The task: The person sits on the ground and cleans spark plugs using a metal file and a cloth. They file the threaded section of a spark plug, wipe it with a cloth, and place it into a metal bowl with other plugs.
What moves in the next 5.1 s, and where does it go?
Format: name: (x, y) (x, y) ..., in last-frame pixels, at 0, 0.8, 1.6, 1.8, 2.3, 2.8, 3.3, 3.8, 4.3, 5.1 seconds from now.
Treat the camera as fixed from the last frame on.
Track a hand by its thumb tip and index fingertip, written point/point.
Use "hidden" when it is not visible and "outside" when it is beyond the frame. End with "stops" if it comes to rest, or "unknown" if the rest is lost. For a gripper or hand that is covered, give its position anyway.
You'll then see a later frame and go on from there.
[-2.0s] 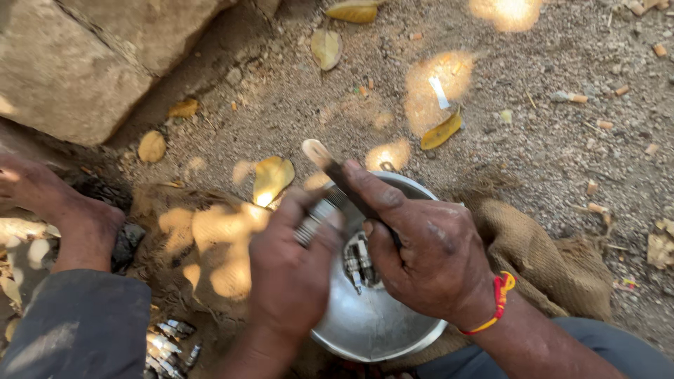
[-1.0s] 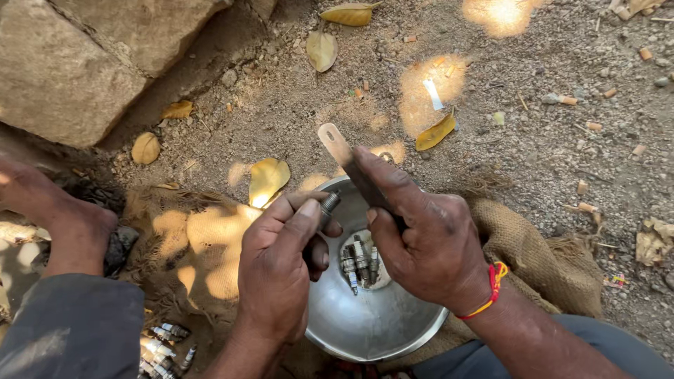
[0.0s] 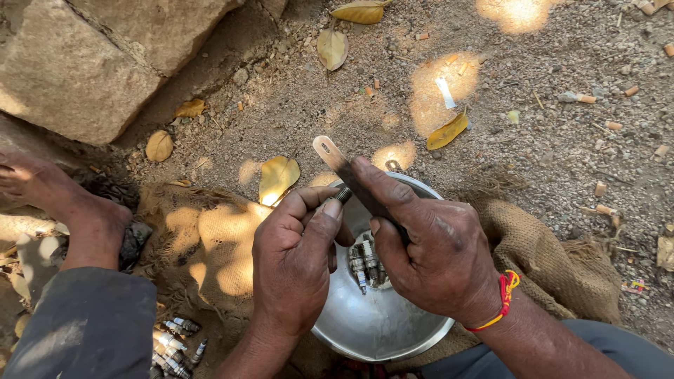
spark plug: (335, 202) (336, 199) (290, 208) (333, 227) (331, 203) (333, 202) (340, 200) (337, 195) (314, 182) (349, 222)
flat metal file: (360, 189) (359, 192) (351, 190) (360, 185) (372, 178) (369, 181) (363, 185) (360, 189) (348, 191) (429, 165)
left hand: (333, 207)/(342, 197) (333, 205)/(341, 198) (317, 197)/(323, 185) (344, 212)/(349, 200) (315, 202)/(329, 193) (336, 210)/(347, 193) (334, 206)/(351, 201) (331, 202)/(350, 202) (307, 191)/(324, 210) (350, 235)/(353, 209)
right hand: (382, 221)/(362, 155) (379, 222)/(357, 157) (376, 219)/(355, 158) (386, 216)/(361, 156) (387, 211)/(371, 146) (388, 214)/(372, 150) (384, 217)/(365, 153) (381, 218)/(359, 155) (377, 222)/(352, 163) (452, 157)/(443, 114)

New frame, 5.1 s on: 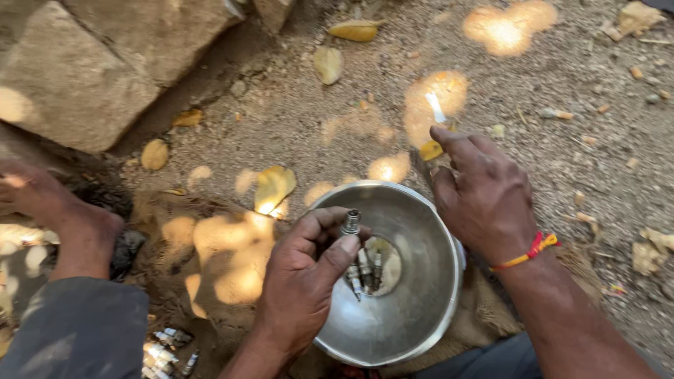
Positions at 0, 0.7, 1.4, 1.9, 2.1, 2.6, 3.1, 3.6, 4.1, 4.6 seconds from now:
spark plug: (351, 226) (392, 187) (375, 199) (366, 217) (363, 224) (354, 241) (347, 227) (341, 213) (348, 217) (346, 228)
flat metal file: (425, 174) hidden hidden (465, 245) stops
maroon patterned cloth: hidden hidden hidden (355, 247) (343, 245) (327, 257) (331, 238) (319, 227) (322, 229) (330, 249)
left hand: (352, 239)/(354, 215) (270, 281)/(228, 238) outside (339, 258)/(324, 241) (336, 229)/(327, 230) (316, 220)/(334, 216) (315, 219)/(317, 193) (282, 205)/(299, 186) (308, 217)/(321, 203) (325, 230)/(336, 211)
right hand: (446, 166)/(438, 126) (411, 176)/(395, 176) (389, 187)/(363, 201) (369, 229)/(334, 226) (367, 225)/(343, 252) (348, 246)/(349, 229) (343, 227)/(334, 234) (354, 215)/(341, 208) (348, 226)/(341, 207) (339, 244)/(345, 217)

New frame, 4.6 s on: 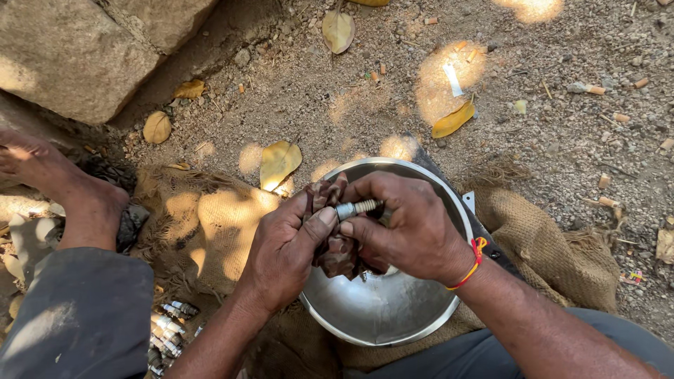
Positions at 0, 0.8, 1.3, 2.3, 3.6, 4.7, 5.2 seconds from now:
spark plug: (353, 210) (351, 215) (349, 218) (369, 173) (336, 217) (334, 218) (343, 183)
maroon patterned cloth: (335, 232) (342, 226) (328, 236) (329, 207) (337, 229) (338, 230) (312, 211)
left hand: (330, 212)/(341, 191) (333, 209)/(338, 190) (311, 192)/(326, 203) (301, 189)/(304, 164) (317, 192)/(320, 169) (313, 190)/(316, 165) (259, 188)/(292, 191)
right hand: (345, 226)/(351, 198) (344, 207)/(339, 227) (340, 232)/(344, 210) (386, 164)/(382, 160) (344, 210)/(352, 234) (336, 209)/(344, 241) (367, 192)/(359, 182)

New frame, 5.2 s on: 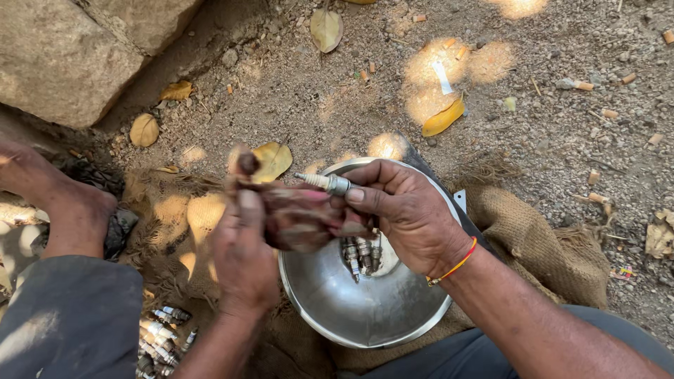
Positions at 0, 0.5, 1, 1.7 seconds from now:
spark plug: (331, 184) (310, 203) stops
maroon patterned cloth: (300, 213) (320, 221) (323, 231) (335, 238)
left hand: (244, 191)/(280, 192) (316, 210)/(325, 203) (315, 216)/(327, 209) (326, 215)/(335, 204)
right hand: (355, 193)/(348, 183) (334, 225)/(337, 202) (331, 222)/(335, 201) (334, 201)/(312, 205)

